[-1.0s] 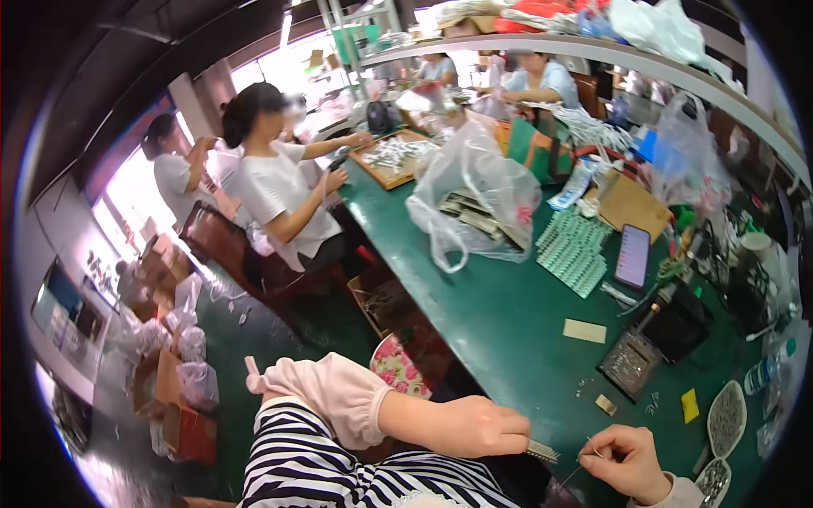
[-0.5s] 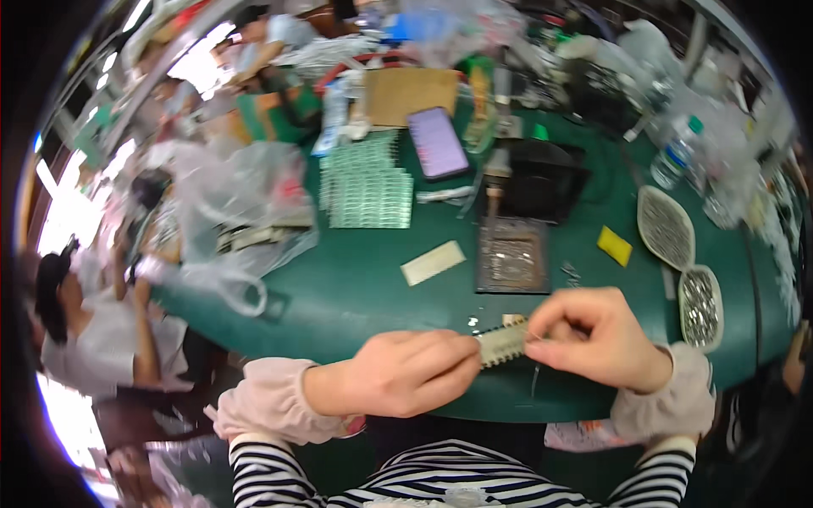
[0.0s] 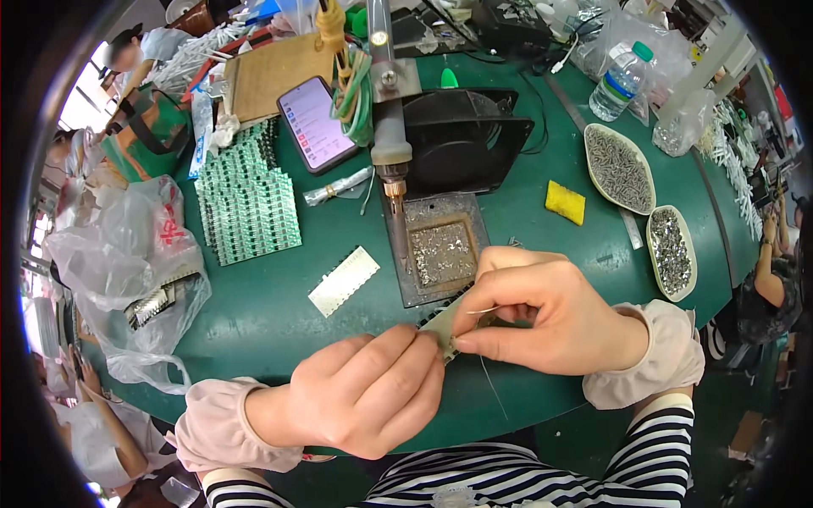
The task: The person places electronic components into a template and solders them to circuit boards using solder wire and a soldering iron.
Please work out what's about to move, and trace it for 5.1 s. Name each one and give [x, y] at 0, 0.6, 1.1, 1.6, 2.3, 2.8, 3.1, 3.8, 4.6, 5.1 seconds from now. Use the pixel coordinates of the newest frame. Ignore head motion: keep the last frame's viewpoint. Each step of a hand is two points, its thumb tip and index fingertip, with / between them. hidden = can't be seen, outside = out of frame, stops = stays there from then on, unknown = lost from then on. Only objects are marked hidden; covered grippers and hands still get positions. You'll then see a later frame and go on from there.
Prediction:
green circuit board strip with pins: [445, 326] [449, 339] [452, 328] [428, 272] [427, 271] [426, 276] [453, 311] [450, 391] [406, 327] [404, 307]
thin solder wire: [484, 366] [486, 362] [503, 349] [487, 338] [480, 335] [483, 329] [557, 294] [547, 306] [524, 294] [480, 349]
left hand: [412, 363]/[427, 358] [416, 373]/[424, 357] [412, 336]/[412, 327] [389, 273]/[387, 274] [389, 269]/[387, 272] [393, 275]/[388, 275] [407, 316]/[402, 316] [426, 400]/[445, 397] [397, 366]/[415, 347] [411, 367]/[417, 357]
right hand: [468, 342]/[467, 326] [466, 343]/[464, 324] [479, 314]/[480, 296] [454, 275]/[466, 268] [451, 277]/[454, 271] [457, 267]/[455, 259] [529, 198]/[519, 187] [524, 250]/[527, 242] [519, 248]/[523, 241] [467, 336]/[461, 320]

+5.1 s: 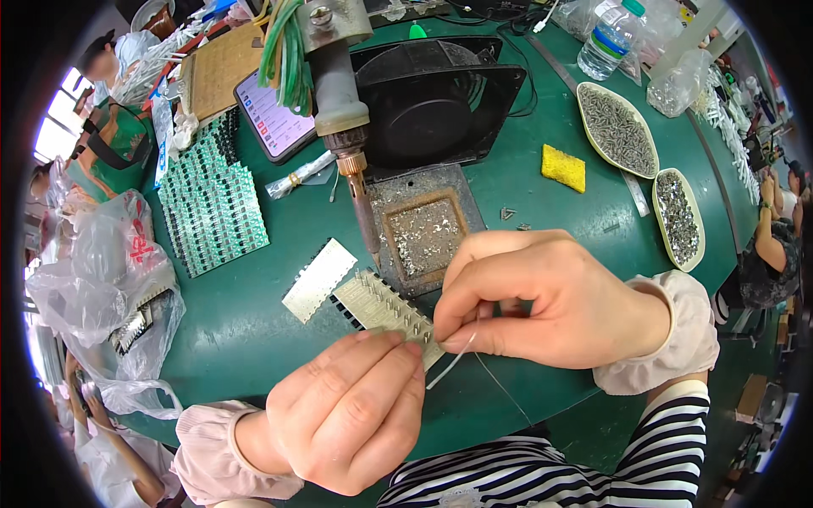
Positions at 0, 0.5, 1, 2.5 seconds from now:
green circuit board strip with pins: [385, 314] [386, 320] [417, 345] [408, 310]
thin solder wire: [480, 358] [481, 369] [496, 340] hidden
left hand: [401, 382]/[406, 373] [404, 382]/[408, 376] [396, 357]/[389, 346] [359, 282]/[360, 276]
right hand: [463, 344]/[455, 325] [449, 365]/[452, 337] [472, 308]/[477, 285] unknown

